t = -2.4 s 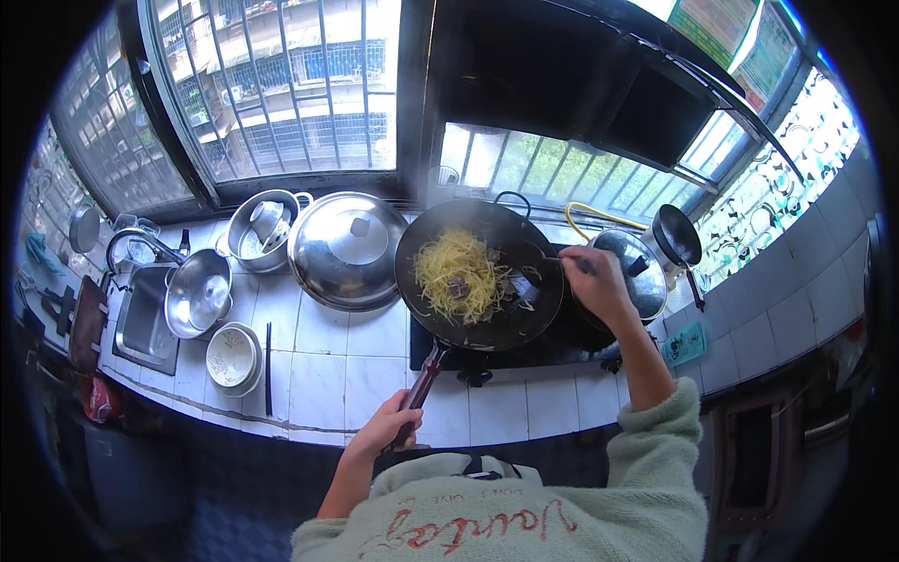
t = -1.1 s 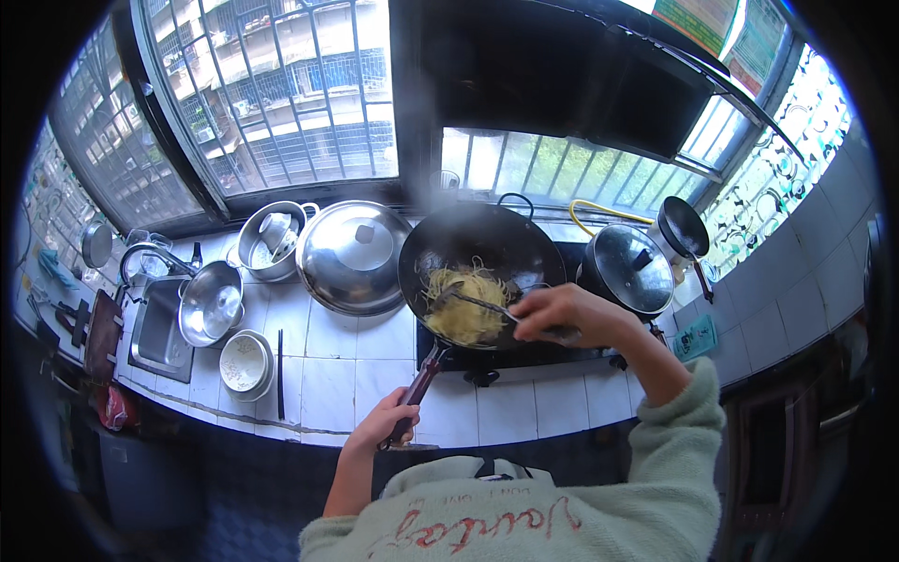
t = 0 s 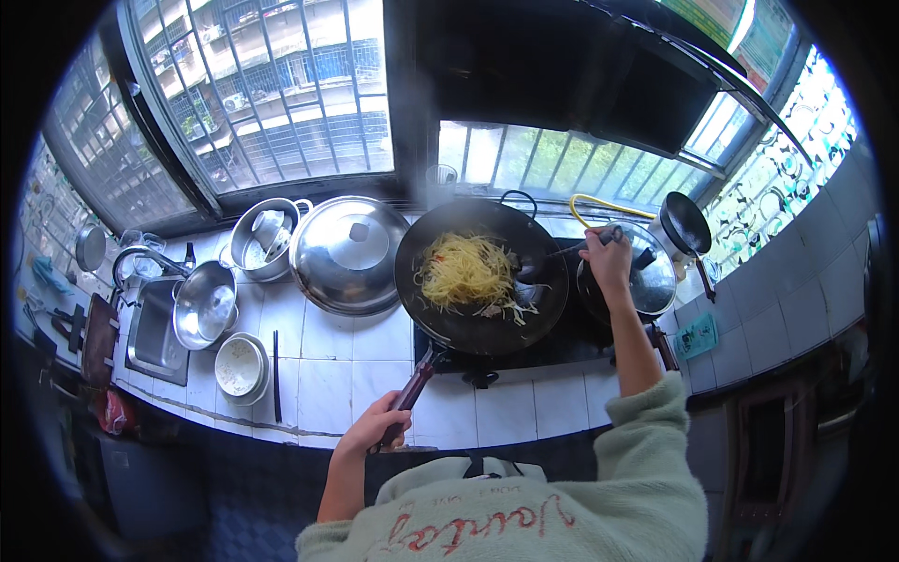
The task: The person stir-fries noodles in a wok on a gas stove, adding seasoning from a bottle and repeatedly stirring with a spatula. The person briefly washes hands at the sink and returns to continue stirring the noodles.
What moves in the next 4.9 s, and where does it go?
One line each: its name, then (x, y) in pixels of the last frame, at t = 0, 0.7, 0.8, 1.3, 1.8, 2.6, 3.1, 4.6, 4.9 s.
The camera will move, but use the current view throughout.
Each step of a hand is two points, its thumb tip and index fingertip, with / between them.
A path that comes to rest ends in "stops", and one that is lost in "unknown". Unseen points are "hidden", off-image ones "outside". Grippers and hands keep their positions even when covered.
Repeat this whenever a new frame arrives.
metal spatula: (559, 254) (545, 206) (523, 210) (557, 300) (596, 317) (531, 345) stops
pile of yellow noodles: (466, 274) (469, 297) (469, 298) (488, 306) (491, 309) (461, 264) stops
left hand: (407, 414)/(409, 400) (404, 413)/(406, 401) (403, 413)/(405, 399) (403, 413)/(405, 399) (403, 413)/(405, 399) (408, 414)/(409, 401) (412, 415)/(414, 409) (206, 489)/(206, 478) (179, 465)/(182, 456)
right hand: (586, 235)/(583, 235) (553, 211)/(549, 206) (529, 213)/(525, 208) (600, 312)/(591, 309) (627, 329)/(621, 325) (472, 388)/(486, 383) (474, 378)/(479, 396) (237, 470)/(245, 466) (182, 422)/(190, 421)

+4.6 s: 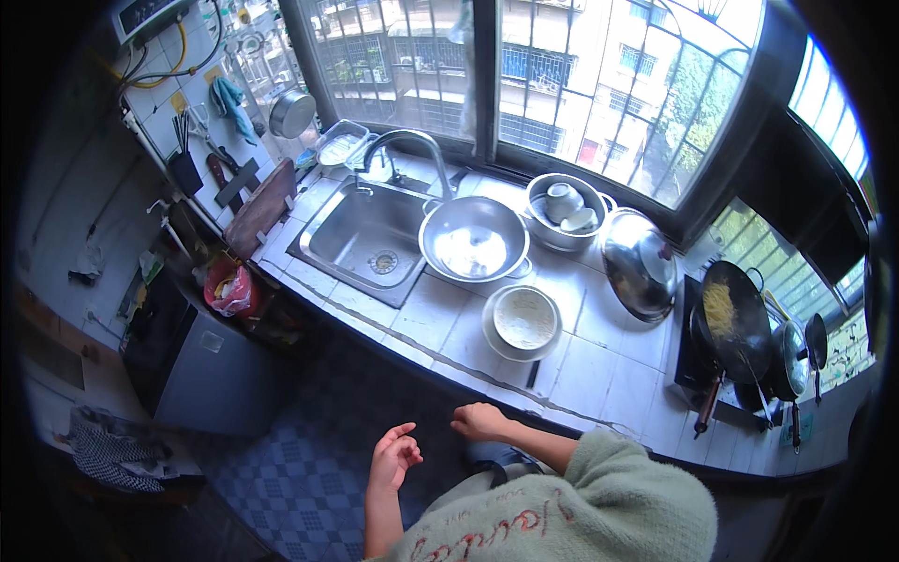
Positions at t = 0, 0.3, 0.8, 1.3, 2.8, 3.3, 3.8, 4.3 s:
white patterned bowl: (525, 318) (525, 318) (525, 318) (525, 318) (521, 308) (366, 276) (358, 253) (380, 239)
two-handled steel basin: (473, 240) (473, 240) (473, 240) (473, 240) (473, 240) (466, 233) (495, 253) (486, 243)
left hand: (409, 439)/(412, 425) (365, 397)/(371, 387) (320, 297)/(328, 295) (349, 277)/(359, 280) (471, 279)/(488, 296) (344, 275)/(356, 272) (338, 248)/(349, 248) (363, 236)/(368, 235)
right hand: (452, 425)/(459, 423) (388, 348)/(395, 350) (216, 254)/(216, 249) (381, 252)/(390, 248) (547, 323)/(553, 318) (407, 239)/(420, 229) (439, 252)/(459, 255) (449, 184)/(482, 185)

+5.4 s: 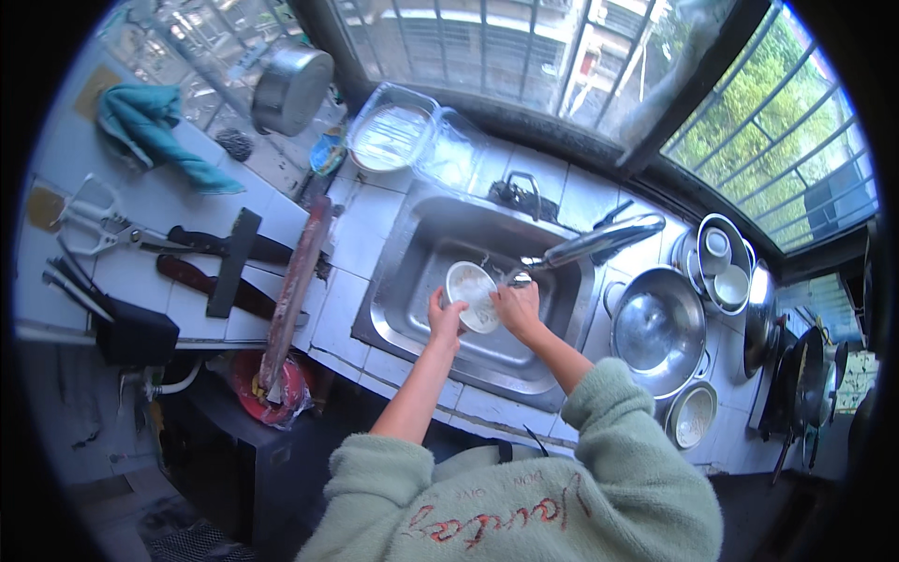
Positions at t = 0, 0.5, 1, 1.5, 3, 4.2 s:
white patterned bowl: (473, 296) (474, 309) (434, 317) (460, 300) (489, 313) (497, 304)
teal dishcloth: (157, 135) (157, 135) (157, 127) (466, 287) (503, 294) (509, 285)
left hand: (464, 305)/(443, 288) (463, 311)/(449, 297) (439, 311)/(431, 296) (453, 293)/(454, 287) (462, 281)/(466, 285) (475, 278)/(486, 289)
right hand: (492, 296)/(499, 290) (456, 302)/(453, 292) (157, 144)/(151, 121) (470, 294)/(475, 278) (469, 286)/(474, 283) (497, 308)/(506, 287)

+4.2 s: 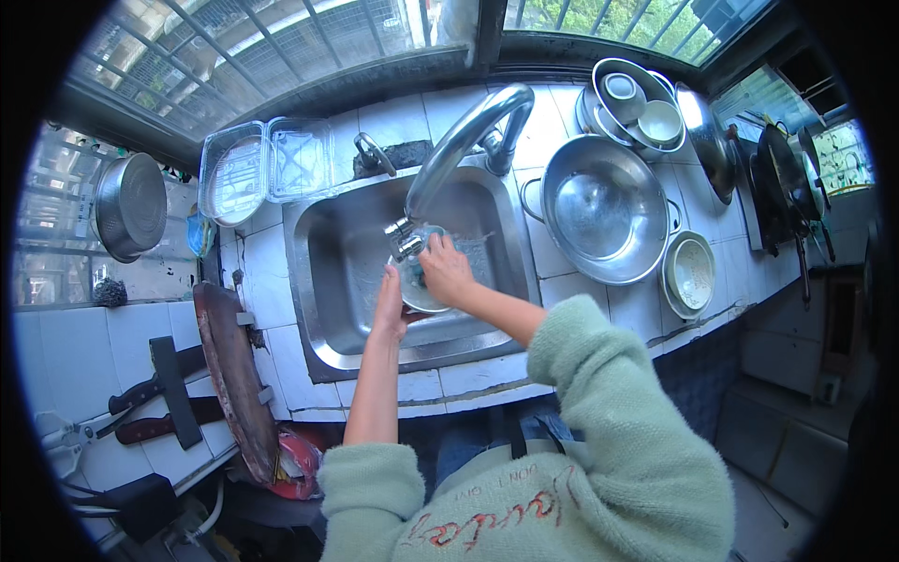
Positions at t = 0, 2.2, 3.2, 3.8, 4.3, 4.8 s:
white patterned bowl: (424, 273) (413, 272) (416, 244) (409, 268) stops
teal dishcloth: (426, 247) (432, 238) (444, 224) (411, 233) (421, 229) (457, 274)
left hand: (386, 263)/(407, 264) (419, 285)/(427, 277) (431, 256)/(418, 233) (406, 288)/(404, 268) (407, 278)/(405, 271) (418, 286)/(415, 282)
right hand: (428, 277)/(424, 251) (410, 241)/(424, 222) (430, 229)/(432, 221) (406, 217)/(405, 223) (412, 230)/(422, 212) (438, 258)/(442, 255)

